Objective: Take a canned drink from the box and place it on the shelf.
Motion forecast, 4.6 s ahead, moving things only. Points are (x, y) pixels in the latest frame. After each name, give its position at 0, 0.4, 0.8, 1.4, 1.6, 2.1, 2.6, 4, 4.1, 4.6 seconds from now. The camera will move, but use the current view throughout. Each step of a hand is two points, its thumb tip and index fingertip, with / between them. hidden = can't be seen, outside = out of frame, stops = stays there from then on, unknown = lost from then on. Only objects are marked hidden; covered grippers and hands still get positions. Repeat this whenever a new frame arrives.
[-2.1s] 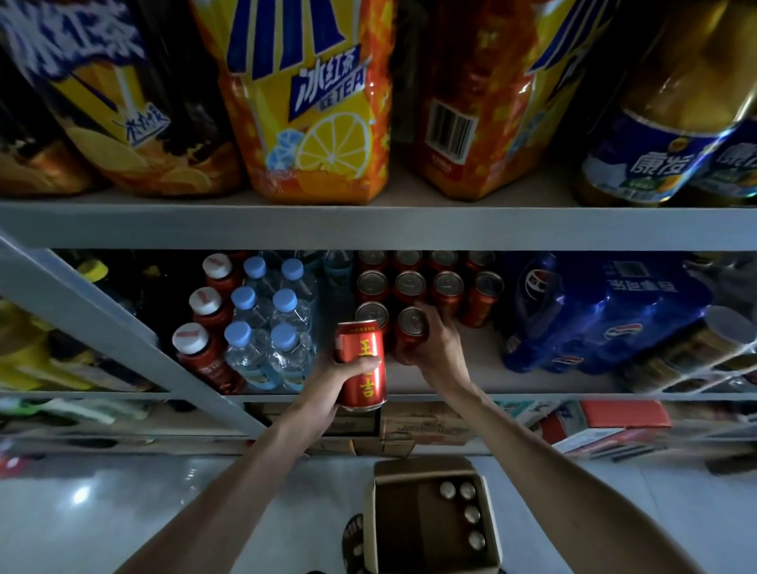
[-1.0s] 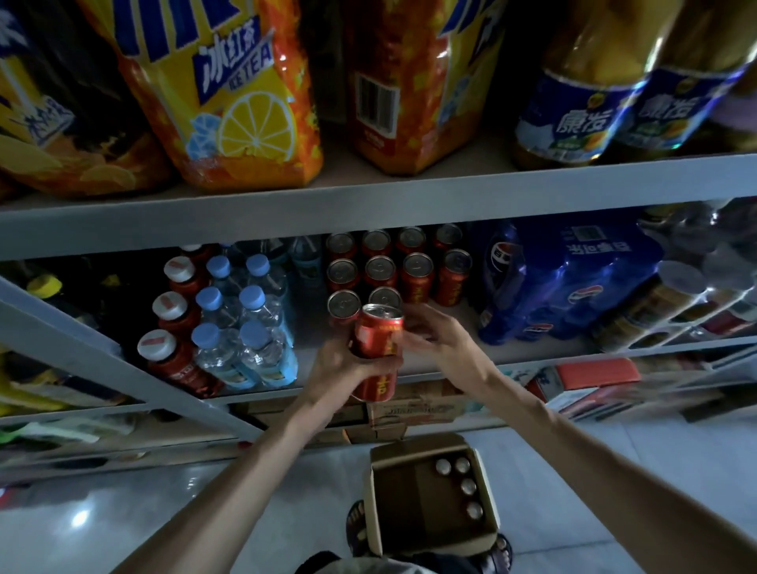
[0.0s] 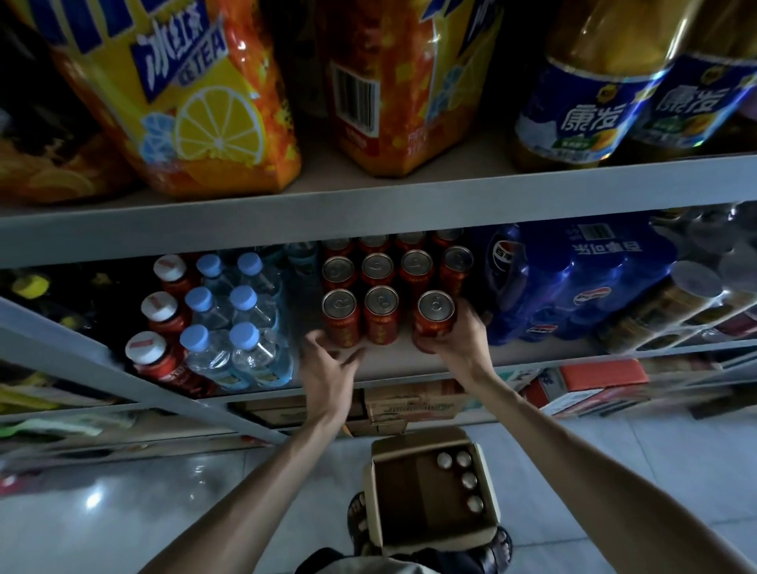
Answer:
red drink can: (433, 321) (424, 307) (423, 307) (423, 306) (423, 307) (419, 313) stops
red drink can: (474, 504) (474, 504) (474, 504) (474, 504) (474, 504) (474, 504) (474, 504) (442, 487) (439, 483) (411, 466)
left hand: (369, 348)/(325, 329) (389, 323)/(321, 316) (384, 330)/(320, 321) (389, 332)/(320, 323) (382, 335)/(321, 325) (447, 416)/(447, 406) (481, 507)/(484, 500) (440, 507)/(449, 484) (438, 499)/(441, 480) (416, 478)/(413, 460)
right hand: (413, 340)/(439, 299) (402, 332)/(428, 292) (398, 330)/(428, 287) (397, 328)/(428, 289) (400, 339)/(424, 298) (510, 457)/(505, 441) (516, 557)/(516, 550) (447, 489)/(446, 481) (451, 474)/(448, 476) (445, 459)/(446, 455)

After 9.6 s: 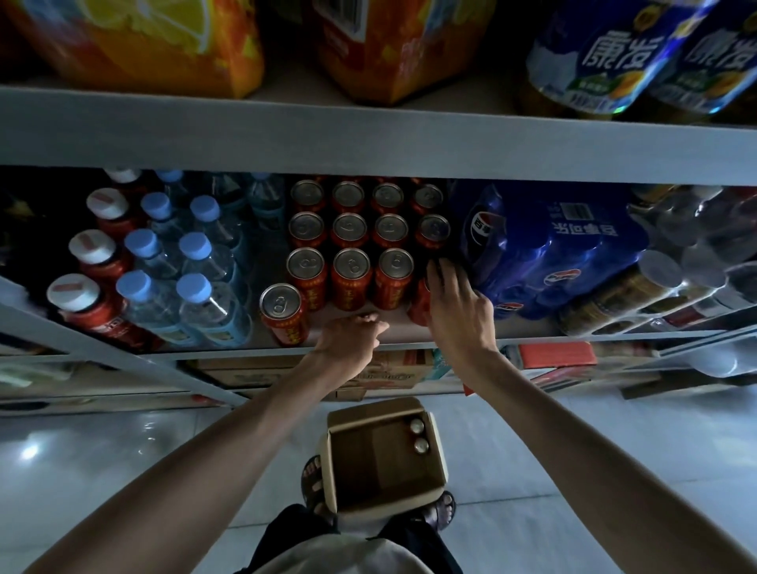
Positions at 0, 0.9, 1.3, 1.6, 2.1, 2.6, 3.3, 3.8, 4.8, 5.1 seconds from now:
red drink can: (425, 301) (425, 284) (433, 273) stops
left hand: (376, 330)/(388, 311) (378, 338)/(386, 308) (374, 341)/(381, 309) (311, 357)/(314, 354) (304, 345)/(262, 305) (309, 342)/(266, 287) (310, 344)/(278, 302) (318, 337)/(283, 298) stops
right hand: (434, 314)/(442, 266) (437, 296)/(439, 249) (429, 315)/(422, 267) (339, 310)/(330, 286) (285, 334)/(275, 282) (296, 333)/(284, 280) (296, 336)/(289, 279) (328, 303)/(291, 258) (330, 302)/(293, 258) (330, 303)/(310, 246)

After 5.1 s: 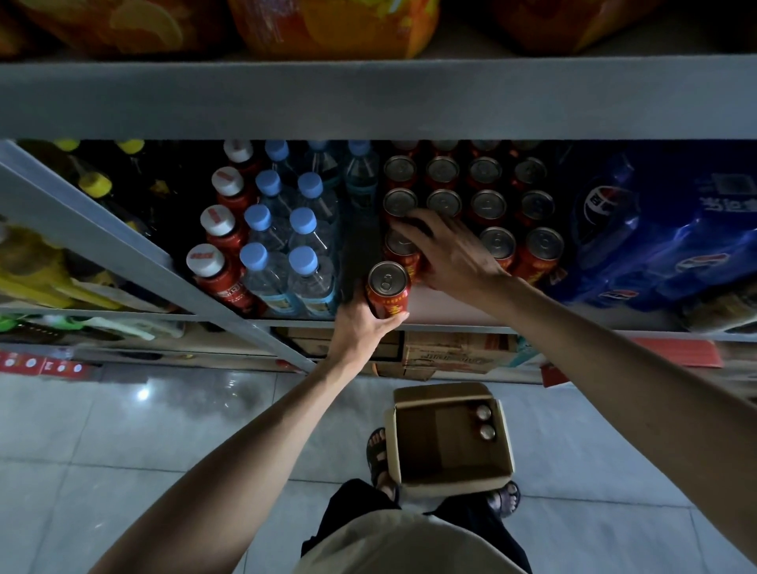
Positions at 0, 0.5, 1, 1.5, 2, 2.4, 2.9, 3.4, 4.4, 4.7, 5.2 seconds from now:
red drink can: (487, 432) (487, 432) (487, 432) (487, 432) (479, 435) (472, 438) (455, 430) (445, 411) (556, 471) (627, 479) (524, 407)
red drink can: (483, 413) (483, 413) (483, 413) (483, 413) (483, 413) (483, 413) (483, 413) (501, 427) (586, 489) (689, 498) (615, 405)
left hand: (408, 315)/(372, 277) (393, 354)/(376, 330) (510, 463)/(513, 454) (468, 436)/(469, 433) (452, 430)/(452, 426) (449, 440)/(454, 426) (458, 441)/(459, 430) (450, 417)/(447, 413) (565, 475)/(562, 467) (662, 503)/(635, 445) (542, 409)/(539, 376)
right hand: (420, 281)/(404, 223) (481, 344)/(474, 325) (544, 511)/(540, 504) (481, 459)/(494, 446) (485, 432)/(492, 426) (468, 449)/(477, 439) (458, 443)/(467, 421) (479, 412)/(487, 401) (571, 510)/(596, 483) (683, 500)/(713, 473) (606, 409)/(649, 365)

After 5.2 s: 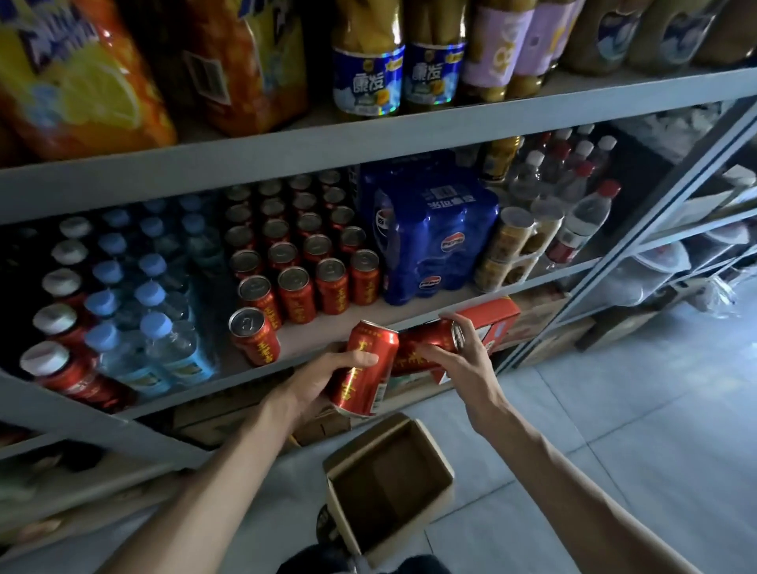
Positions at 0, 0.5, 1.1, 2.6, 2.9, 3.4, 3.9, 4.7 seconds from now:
red drink can: (364, 369) (344, 334) (330, 320) (314, 314) (332, 311) (317, 293) (309, 301) (307, 303)
red drink can: (426, 346) (398, 307) (379, 289) (356, 290) (344, 288) (318, 283) stops
left hand: (374, 363)/(379, 349) (354, 334)/(357, 322) (343, 326)/(340, 311) (331, 323)/(318, 308) (355, 323)/(345, 296) (323, 341)/(313, 326) (314, 341)/(306, 330) (304, 348)/(298, 333)
right hand: (417, 348)/(437, 312) (385, 308)/(413, 303) (359, 318)/(389, 287) (362, 328)/(382, 287) (325, 300)/(330, 281) (315, 307)/(322, 268) (317, 325)/(315, 280) (320, 331)/(323, 282)

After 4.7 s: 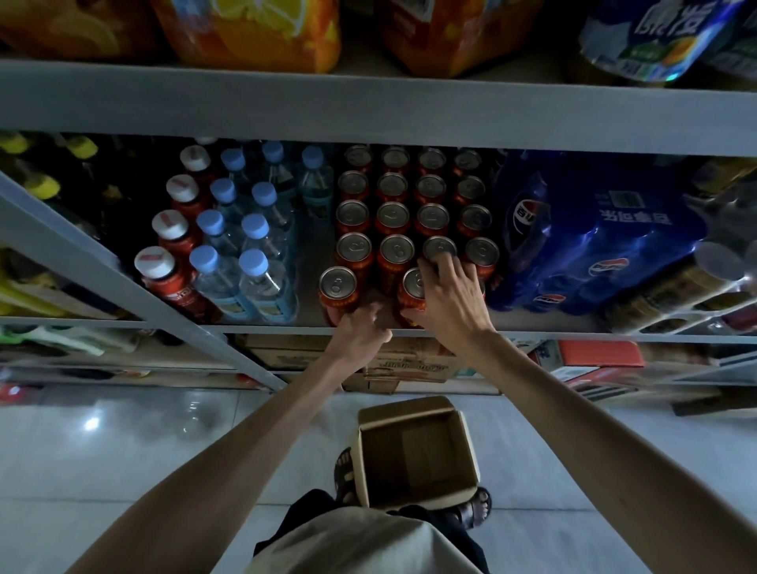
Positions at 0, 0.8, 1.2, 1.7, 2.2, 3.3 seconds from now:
red drink can: (339, 295) (340, 294) (354, 274) (374, 284) (372, 290) (376, 293)
red drink can: (413, 296) (392, 307) stops
left hand: (386, 328)/(383, 308) (360, 315)/(329, 282) (375, 303)/(335, 272) (377, 317)/(350, 291) (381, 318)/(362, 302) (381, 320)/(356, 307)
right hand: (408, 316)/(428, 264) (368, 272)/(369, 259) (340, 306)/(348, 243) (365, 304)/(378, 256) (359, 310)/(389, 270) (399, 317)/(419, 257)

